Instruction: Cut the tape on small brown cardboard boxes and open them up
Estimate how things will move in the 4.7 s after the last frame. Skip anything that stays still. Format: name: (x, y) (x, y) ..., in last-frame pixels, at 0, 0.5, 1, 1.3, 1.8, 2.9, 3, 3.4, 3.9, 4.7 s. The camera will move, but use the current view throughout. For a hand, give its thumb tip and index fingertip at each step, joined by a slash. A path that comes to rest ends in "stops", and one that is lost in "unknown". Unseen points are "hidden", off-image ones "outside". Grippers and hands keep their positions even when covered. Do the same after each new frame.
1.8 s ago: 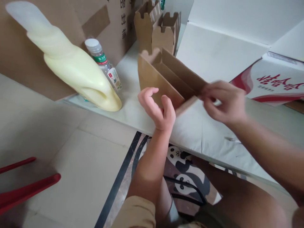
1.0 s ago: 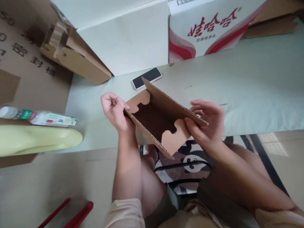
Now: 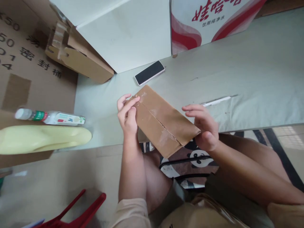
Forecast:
small brown cardboard box: (162, 122) (152, 109) (166, 82) (173, 90) (167, 92) (171, 90) (169, 89) (169, 90) (169, 90) (168, 88)
white utility knife: (217, 101) (217, 101) (217, 101) (217, 101) (217, 100) (224, 128) (226, 133) (190, 142) (185, 148) (180, 132)
left hand: (133, 107)/(138, 99) (115, 109)/(117, 99) (147, 100)/(157, 104) (153, 104)/(148, 99) (169, 120)/(173, 112) (178, 119)/(174, 108) (177, 119)/(171, 109) (175, 120)/(170, 111) (175, 120)/(168, 113) (172, 118)/(169, 112)
right hand: (202, 133)/(181, 115) (193, 107)/(187, 98) (189, 122)/(182, 102) (192, 113)/(183, 102) (200, 105)/(200, 98) unknown

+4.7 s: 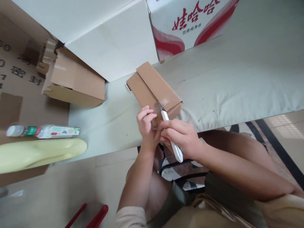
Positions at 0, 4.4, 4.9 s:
small brown cardboard box: (153, 94) (167, 125) (150, 100)
white utility knife: (171, 134) (198, 98) (198, 98)
right hand: (163, 137)/(162, 141) (195, 89)/(191, 91) (188, 96)/(188, 100)

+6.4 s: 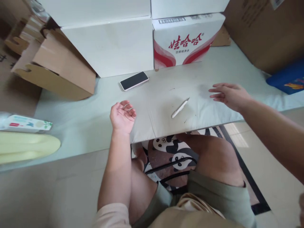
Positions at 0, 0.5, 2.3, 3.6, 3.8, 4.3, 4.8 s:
small brown cardboard box: (59, 68) (59, 68) (153, 119) (154, 102) (152, 101) (155, 102) (156, 101)
left hand: (119, 101)/(126, 103) (95, 119)/(91, 119) (124, 103)/(120, 97) (143, 110)/(144, 114) (145, 111)/(152, 102) (149, 111)/(158, 102) (151, 111)/(158, 101)
right hand: (214, 90)/(212, 89) (147, 98)/(145, 99) (174, 113)/(165, 109) (174, 118)/(167, 106) (173, 119)/(165, 107) (178, 109)/(177, 111) unknown

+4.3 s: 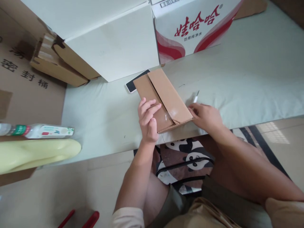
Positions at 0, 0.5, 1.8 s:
small brown cardboard box: (162, 101) (157, 103) (156, 102)

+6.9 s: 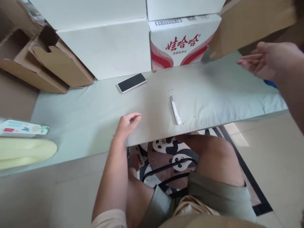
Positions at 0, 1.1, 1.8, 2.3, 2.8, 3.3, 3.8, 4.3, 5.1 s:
small brown cardboard box: (64, 60) (64, 60) (70, 70) (108, 90) (155, 107) (146, 110) (143, 119) (147, 116) (148, 116)
small brown cardboard box: (31, 68) (31, 68) (31, 68) (47, 115) (51, 111) stops
left hand: (141, 116)/(142, 116) (104, 125)/(112, 125) (103, 124)/(109, 125) (78, 121)/(87, 117) (105, 116)/(109, 97) (107, 117)/(107, 116) (98, 123)/(104, 129) (103, 119)/(109, 127) (124, 111)/(111, 98)
right hand: (249, 52)/(245, 57) (67, 91)/(52, 76) (36, 77)/(48, 73) (111, 116)/(98, 106) unknown

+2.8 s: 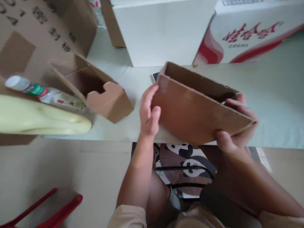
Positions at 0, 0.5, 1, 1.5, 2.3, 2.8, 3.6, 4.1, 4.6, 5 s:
small brown cardboard box: (199, 106) (189, 108) (187, 119) (189, 116) (186, 115) (177, 114) (188, 91) (188, 103) (191, 103) (195, 105)
white utility knife: (213, 118) (213, 118) (213, 118) (213, 118) (213, 118) (213, 118) (213, 118) (213, 118) (213, 112) (274, 115)
left hand: (156, 107)/(156, 86) (158, 109)/(157, 108) (150, 115)/(150, 121) (155, 110)/(154, 120) (168, 105)/(157, 87) (155, 99)/(157, 93) (165, 100)/(174, 104) (183, 106)/(188, 93) (189, 111)/(196, 99) (202, 116)/(205, 99)

